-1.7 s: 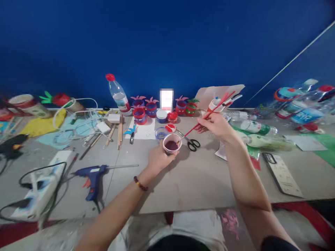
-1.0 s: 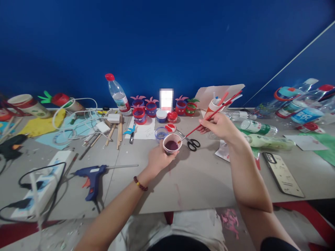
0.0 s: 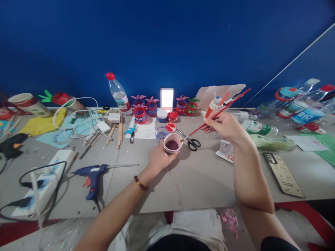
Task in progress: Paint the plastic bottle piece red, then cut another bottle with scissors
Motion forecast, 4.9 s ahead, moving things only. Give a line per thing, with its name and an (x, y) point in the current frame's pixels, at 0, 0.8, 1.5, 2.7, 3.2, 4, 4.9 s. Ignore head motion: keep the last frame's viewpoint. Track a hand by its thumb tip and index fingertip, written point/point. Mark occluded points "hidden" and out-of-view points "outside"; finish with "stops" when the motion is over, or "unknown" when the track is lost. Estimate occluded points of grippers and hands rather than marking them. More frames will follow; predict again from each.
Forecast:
red paintbrush: (215, 115) (216, 115) (219, 113) (216, 116) (217, 116) (219, 116) (189, 136)
right hand: (198, 119)/(205, 124) (199, 118)/(206, 123) (202, 116)/(209, 121) (200, 123)/(205, 126) (202, 123)/(206, 126) (203, 122)/(207, 126) (177, 144)/(178, 132)

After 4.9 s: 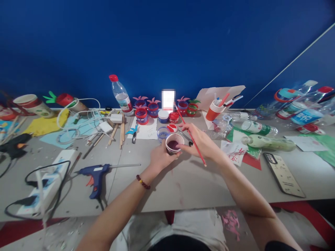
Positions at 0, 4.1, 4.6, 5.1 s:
red paintbrush: (191, 136) (204, 109) (199, 113) (195, 117)
white paper cup of rinse water: (174, 144) (198, 114) stops
right hand: (180, 144)/(180, 132) (198, 113)/(197, 109) (195, 114)/(191, 115) (191, 118)/(188, 116)

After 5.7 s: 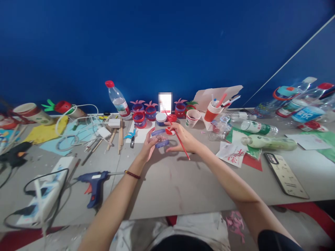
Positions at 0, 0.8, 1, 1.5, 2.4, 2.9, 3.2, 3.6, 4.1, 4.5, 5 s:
red paintbrush: (177, 135) (172, 135) (172, 138) (176, 130) (197, 122) (202, 105) (197, 103) (191, 108) (188, 110) stops
clear plastic bottle piece with blue rim: (162, 139) (164, 142) (164, 143) (168, 137) (164, 139) (173, 135) (174, 139) stops
left hand: (158, 139)/(155, 128) (162, 139)/(155, 129) (163, 140)/(156, 129) (171, 152)/(160, 130) (166, 147)/(159, 132) (177, 138)/(166, 131) (176, 145)/(169, 131) stops
right hand: (167, 151)/(169, 132) (170, 146)/(166, 137) (170, 147)/(165, 138) (172, 142)/(170, 131) (188, 118)/(184, 120) (188, 103)/(185, 103) (183, 104)/(180, 106) (182, 109)/(180, 111) (180, 112)/(178, 113) stops

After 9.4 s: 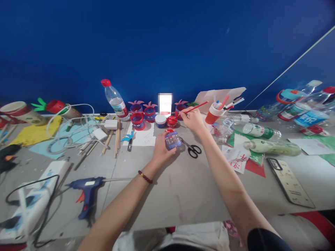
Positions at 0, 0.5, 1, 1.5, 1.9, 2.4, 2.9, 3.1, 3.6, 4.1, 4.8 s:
red paintbrush: (190, 110) (206, 107) (210, 127) (210, 142) (208, 144) (207, 144) (209, 144) (209, 143) (212, 143) (208, 144) (212, 142)
clear plastic bottle piece with blue rim: (173, 141) (173, 139) (172, 138) (170, 147) stops
left hand: (174, 148)/(170, 133) (173, 145)/(168, 132) (172, 145)/(167, 131) (169, 152)/(166, 136) (167, 156)/(166, 140) stops
right hand: (180, 112)/(178, 117) (197, 101)/(194, 109) (203, 122)/(200, 125) (202, 141)/(199, 142) (200, 143)/(198, 144) (199, 143)/(197, 145) (200, 142)/(198, 144) (200, 142)/(198, 143) (203, 141)/(201, 143) (199, 144)/(197, 145) (202, 140)/(200, 142)

